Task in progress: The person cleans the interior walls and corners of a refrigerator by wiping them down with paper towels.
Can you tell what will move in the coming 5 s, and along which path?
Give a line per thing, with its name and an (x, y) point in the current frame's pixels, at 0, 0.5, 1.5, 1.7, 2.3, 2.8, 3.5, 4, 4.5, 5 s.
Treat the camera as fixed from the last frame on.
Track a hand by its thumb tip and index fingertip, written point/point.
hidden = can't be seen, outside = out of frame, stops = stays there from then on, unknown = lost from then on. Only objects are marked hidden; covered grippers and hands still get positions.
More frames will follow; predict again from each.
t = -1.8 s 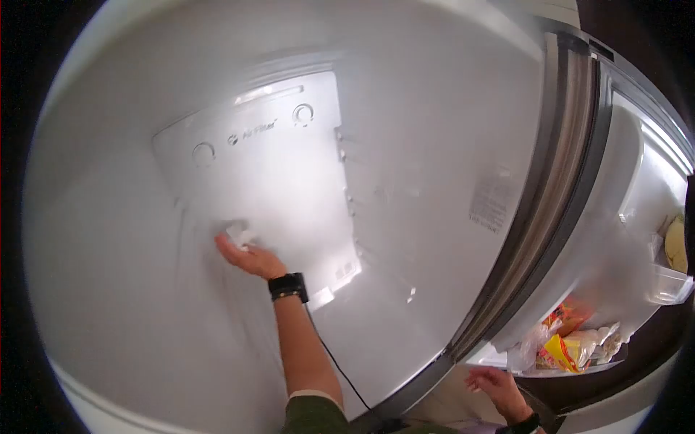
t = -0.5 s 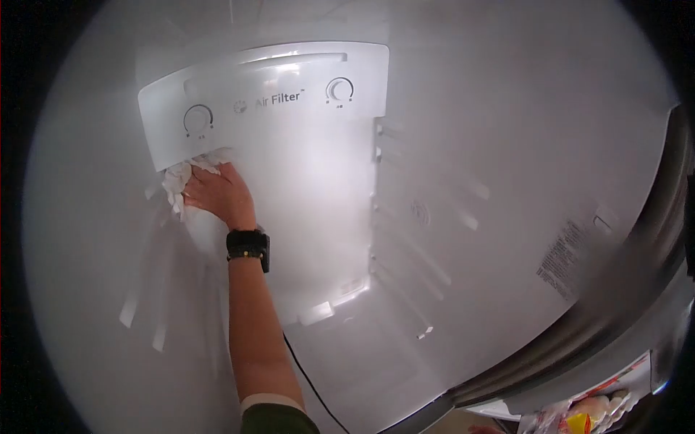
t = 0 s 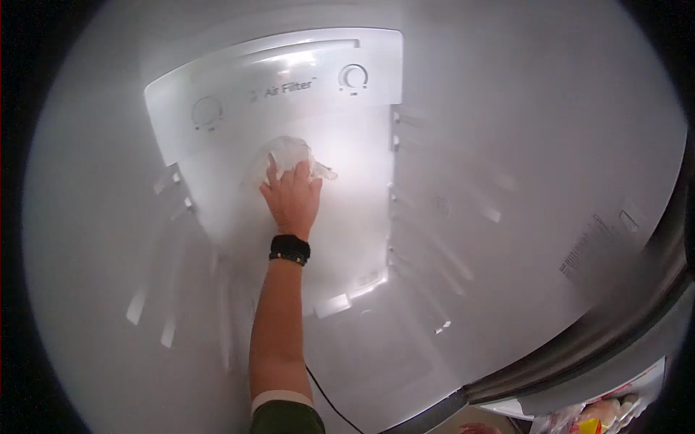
white paper towel: (289, 157) (340, 132) (302, 132) (307, 112) (284, 166) (365, 229) (236, 208) (264, 296) (328, 224) (378, 251)
left hand: (316, 180)/(303, 164) (366, 159)/(362, 141) (321, 149)/(322, 130) (326, 134)/(328, 117) (306, 182)/(295, 171) (365, 248)/(373, 235) (262, 209)/(252, 201) (286, 290)/(268, 286) (349, 241)/(343, 235) (380, 265)/(384, 250)
right hand: (467, 432)/(462, 427) outside outside outside outside outside outside outside outside outside

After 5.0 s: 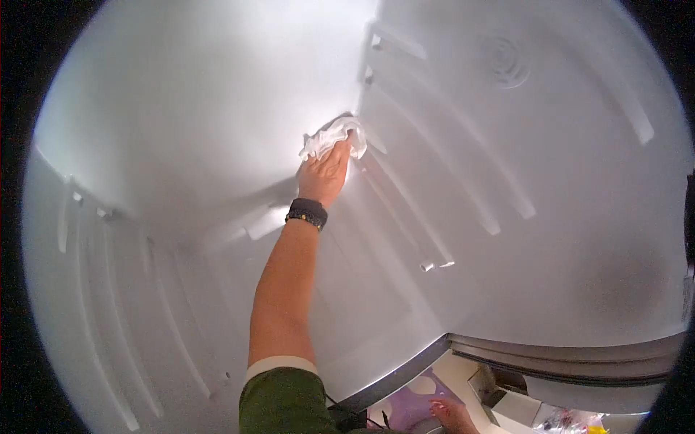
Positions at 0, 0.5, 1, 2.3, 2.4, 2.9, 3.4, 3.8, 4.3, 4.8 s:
white paper towel: (337, 136) (345, 196) (167, 98) (213, 241) (227, 231) (274, 214) (329, 182) (342, 167) (348, 123) (437, 240)
left hand: (339, 158)/(347, 135) (334, 198)/(346, 189) (199, 128)/(203, 104) (233, 254)/(220, 247) (239, 245)/(233, 242) (274, 226)/(273, 221) (337, 199)/(334, 194) (348, 186)/(349, 181) (350, 142)/(352, 124) (440, 258)/(449, 229)
right hand: (433, 409)/(432, 399) (437, 416)/(432, 411) (435, 414)/(431, 408) (443, 416)/(441, 409) (443, 416)/(442, 408) (439, 412)/(437, 405) (441, 415)/(440, 409) (441, 417)/(440, 410) stops

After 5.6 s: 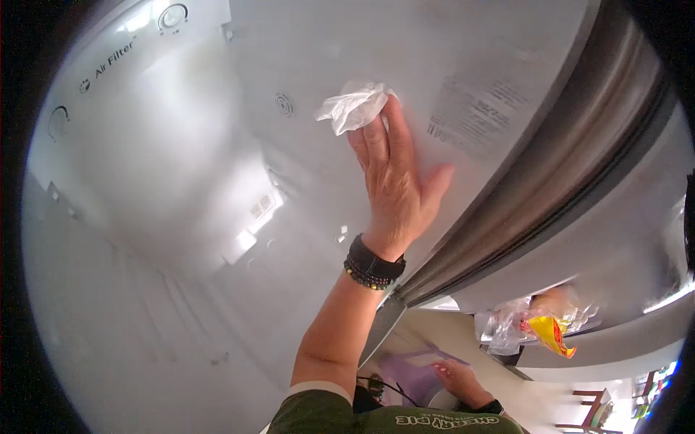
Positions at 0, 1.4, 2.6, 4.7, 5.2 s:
white paper towel: (354, 107) (423, 29) hidden hidden hidden
left hand: (450, 169)/(391, 105) (477, 110)/(461, 21) unknown
right hand: (437, 372)/(435, 365) (451, 369)/(448, 361) (471, 371)/(469, 363) unknown

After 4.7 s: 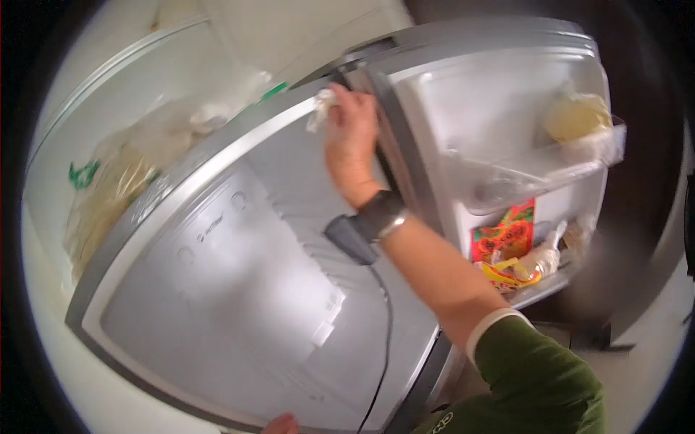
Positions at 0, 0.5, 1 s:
white paper towel: (321, 110) (323, 129) (325, 155)

